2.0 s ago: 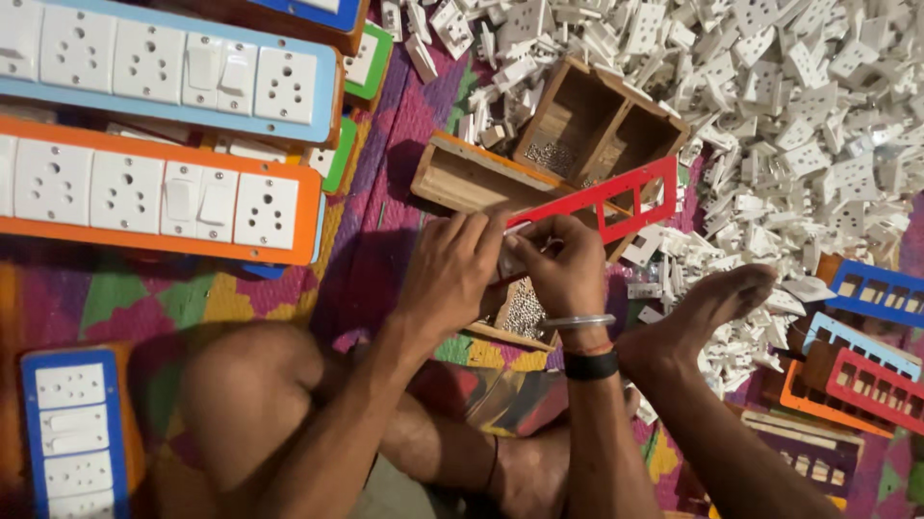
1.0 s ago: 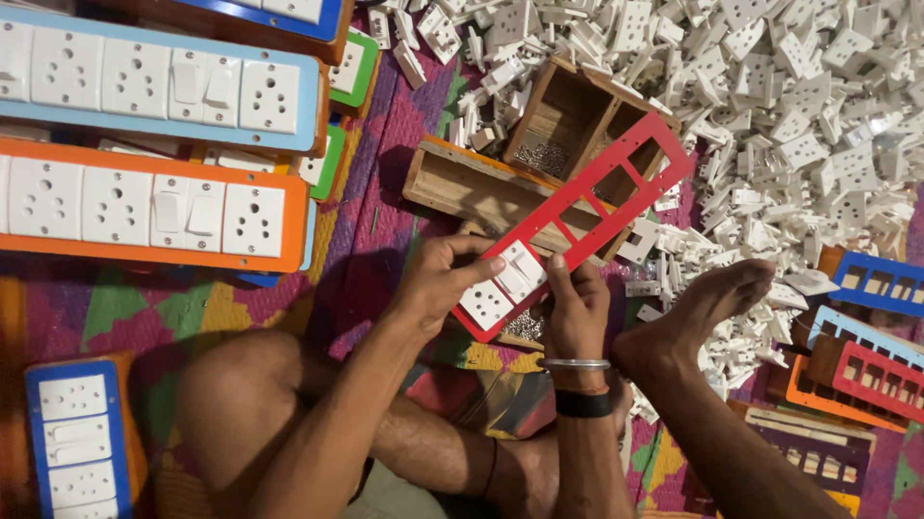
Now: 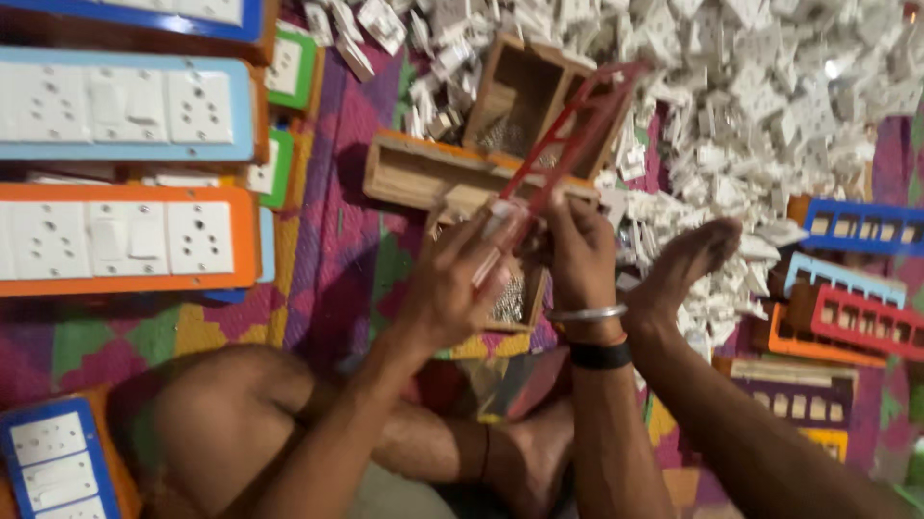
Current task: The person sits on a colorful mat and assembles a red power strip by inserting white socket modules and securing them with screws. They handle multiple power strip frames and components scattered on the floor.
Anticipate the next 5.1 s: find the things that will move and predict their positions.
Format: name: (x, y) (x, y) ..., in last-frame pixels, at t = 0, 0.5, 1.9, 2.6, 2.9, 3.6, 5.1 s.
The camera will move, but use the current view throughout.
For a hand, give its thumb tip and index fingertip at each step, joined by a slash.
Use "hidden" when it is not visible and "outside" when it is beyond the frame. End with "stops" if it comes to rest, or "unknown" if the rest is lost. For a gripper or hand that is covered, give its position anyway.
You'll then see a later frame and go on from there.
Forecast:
red power strip faceplate: (556, 159) (531, 143) (542, 160) (534, 169) (532, 169) (526, 178) (536, 177)
left hand: (511, 267)/(522, 206) (436, 211)/(486, 210) (449, 222)/(485, 223) (456, 229)/(485, 223) (455, 226)/(488, 224) (451, 227)/(483, 224) (448, 221)/(488, 222)
right hand: (561, 202)/(538, 213) (494, 293)/(493, 292) (529, 226)/(527, 219) (522, 227)/(528, 223) (527, 224)/(519, 226) (524, 223)/(526, 222) (523, 229)/(548, 238)

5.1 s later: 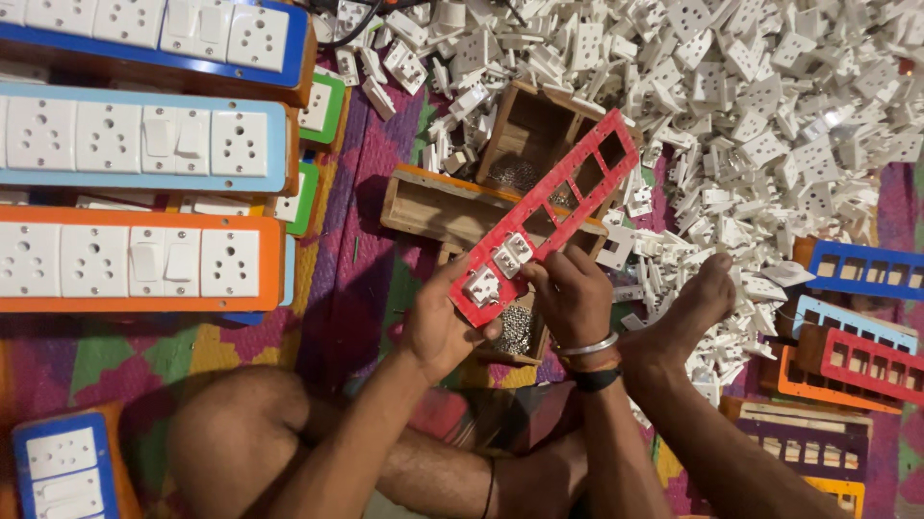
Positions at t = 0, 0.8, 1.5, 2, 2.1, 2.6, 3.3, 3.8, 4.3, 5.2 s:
red power strip faceplate: (544, 218) (543, 209) (540, 199) (542, 215) (545, 216) (555, 221) (548, 221) (540, 229) (530, 228) (537, 206)
left hand: (461, 257)/(499, 258) (453, 252)/(487, 247) (458, 249)/(490, 245) (472, 256)/(504, 250) (475, 260)/(505, 248) (482, 264)/(514, 244) (473, 259)/(503, 256) (473, 257)/(501, 260) (464, 256)/(497, 257) (455, 248)/(489, 250)
right hand: (531, 265)/(555, 274) (545, 295)/(550, 251) (503, 341)/(504, 338) (507, 325)/(509, 325) (527, 308)/(524, 307) (533, 278)/(529, 280) (528, 279)/(532, 273) (525, 282)/(520, 278) (518, 282)/(519, 274) (536, 312)/(529, 276)

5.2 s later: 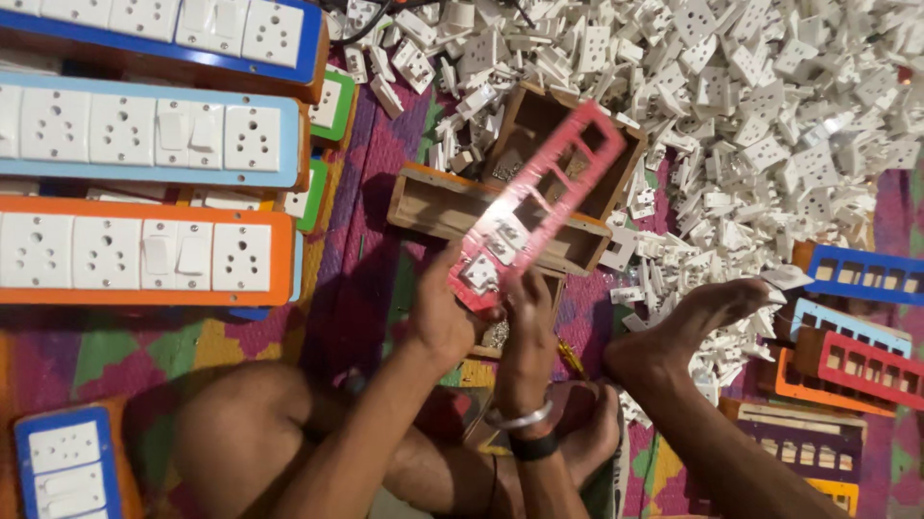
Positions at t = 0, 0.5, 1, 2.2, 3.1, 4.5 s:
red power strip faceplate: (536, 206) (523, 209) (536, 208) (545, 230) (562, 230) (569, 235)
left hand: (454, 247)/(488, 249) (451, 246)/(484, 245) (460, 249)/(485, 237) (489, 262)/(509, 243) (499, 276)/(522, 241) (509, 289)/(531, 248)
right hand: (533, 311)/(526, 275) (560, 306)/(519, 280) (525, 319)/(522, 312) (506, 327)/(506, 321) (553, 252)/(549, 246) (567, 247)/(583, 259)

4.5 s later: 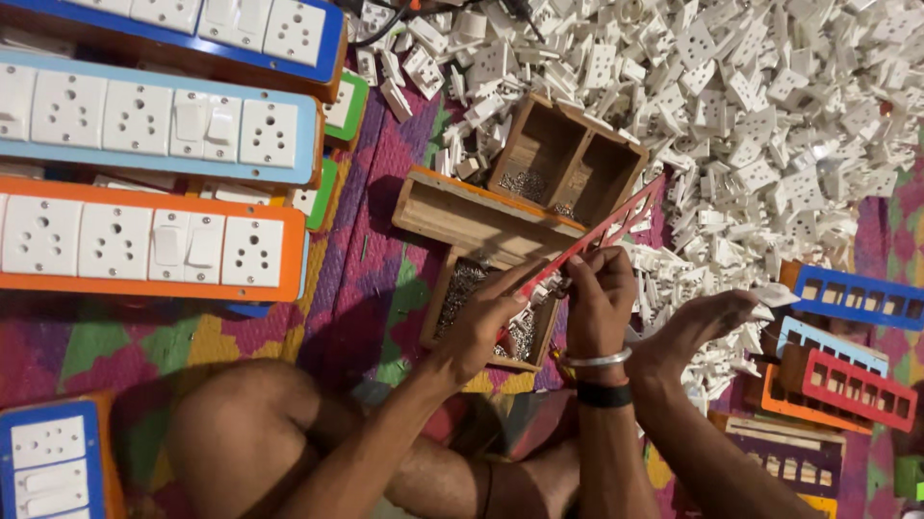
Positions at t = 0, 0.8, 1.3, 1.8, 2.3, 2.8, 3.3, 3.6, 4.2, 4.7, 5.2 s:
red power strip faceplate: (580, 248) (580, 242) (586, 249) (593, 249) (590, 254) (563, 226) (556, 230) (556, 230) (555, 230) (568, 235) (571, 237)
left hand: (519, 298)/(541, 259) (518, 297)/(542, 253) (521, 307)/(541, 267) (528, 310)/(546, 270) (530, 316)/(548, 279) (498, 276)/(504, 268) (501, 278)/(504, 267) (505, 279)/(507, 268) (503, 276)/(505, 266) (509, 285)/(514, 277) (512, 288)/(516, 283)
right hand: (575, 259)/(590, 272) (556, 277)/(569, 267) (573, 264)/(567, 275) (566, 280)/(589, 276) (575, 275)/(602, 272) (507, 340)/(517, 345) (498, 342)/(514, 345) (493, 342)/(507, 338) (495, 341)/(511, 333) (538, 283)/(540, 276) (538, 281)/(542, 274)

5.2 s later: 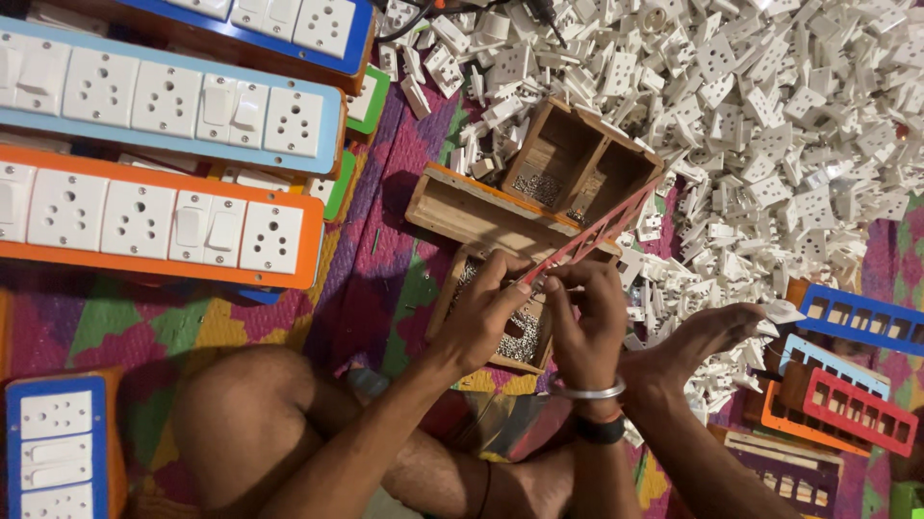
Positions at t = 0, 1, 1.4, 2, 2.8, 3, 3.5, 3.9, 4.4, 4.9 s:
red power strip faceplate: (588, 238) (585, 243) (594, 252) (600, 251) (605, 254) (583, 256) (518, 225) (524, 239) (530, 242) (540, 252)
white five-pin socket module: hidden hidden hidden hidden hidden hidden hidden hidden (667, 279) (531, 265)
left hand: (526, 286)/(529, 282) (529, 289)/(534, 283) (537, 296)/(537, 288) (535, 294)/(539, 290) (517, 350)/(525, 265) (511, 316)/(497, 227) (467, 278)/(449, 207) (469, 290)/(454, 216) (477, 291)/(464, 214) (481, 297)/(481, 223)
right hand: (552, 281)/(556, 274) (563, 283)/(560, 283) (572, 276)/(587, 276) (562, 280)/(583, 282) (608, 270)/(597, 281) (565, 291)/(552, 295) (602, 284)/(605, 273) (597, 276)/(598, 261) (672, 300)/(673, 284) (537, 295)/(543, 272)

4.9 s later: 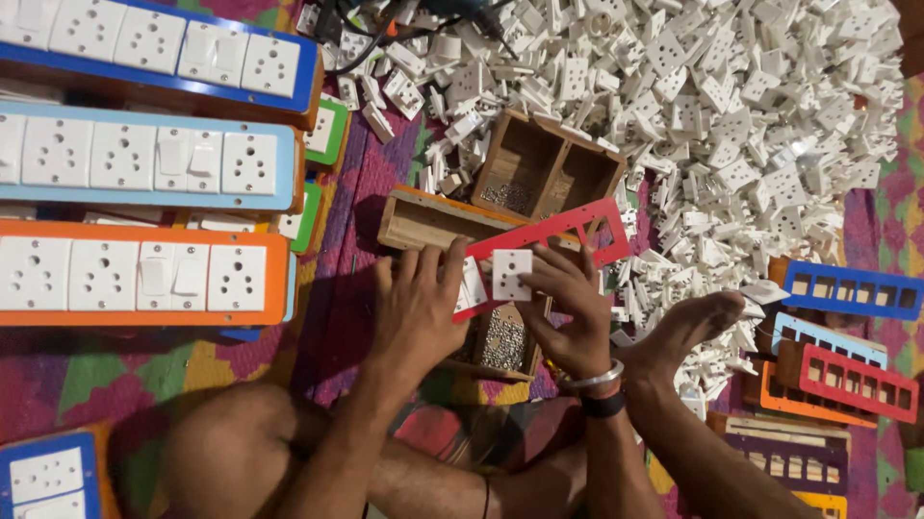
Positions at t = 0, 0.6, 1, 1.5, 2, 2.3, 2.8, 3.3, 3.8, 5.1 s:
red power strip faceplate: (520, 259) (499, 235) (498, 241) (495, 245) (494, 246) (495, 240) (502, 242) (490, 248) (508, 274) (546, 273)
white five-pin socket module: (511, 274) (478, 246) (477, 253) (477, 255) (484, 257) (485, 251) (489, 252) (478, 259) (498, 278) (519, 287)
left hand: (469, 310)/(459, 238) (454, 294)/(433, 222) (453, 295)/(431, 225) (449, 298)/(433, 226) (448, 298)/(440, 230) (447, 296)/(439, 231) (466, 299)/(441, 234) (451, 292)/(435, 232) (446, 307)/(465, 244) (489, 344)/(524, 299)
right hand: (522, 303)/(523, 280) (488, 332)/(496, 322) (469, 336)/(467, 326) (503, 295)/(499, 288) (503, 278)/(501, 279) (496, 274)/(506, 277) (506, 277)/(500, 288) (470, 322)/(471, 315) (511, 270)/(517, 268) (580, 264)/(573, 272)

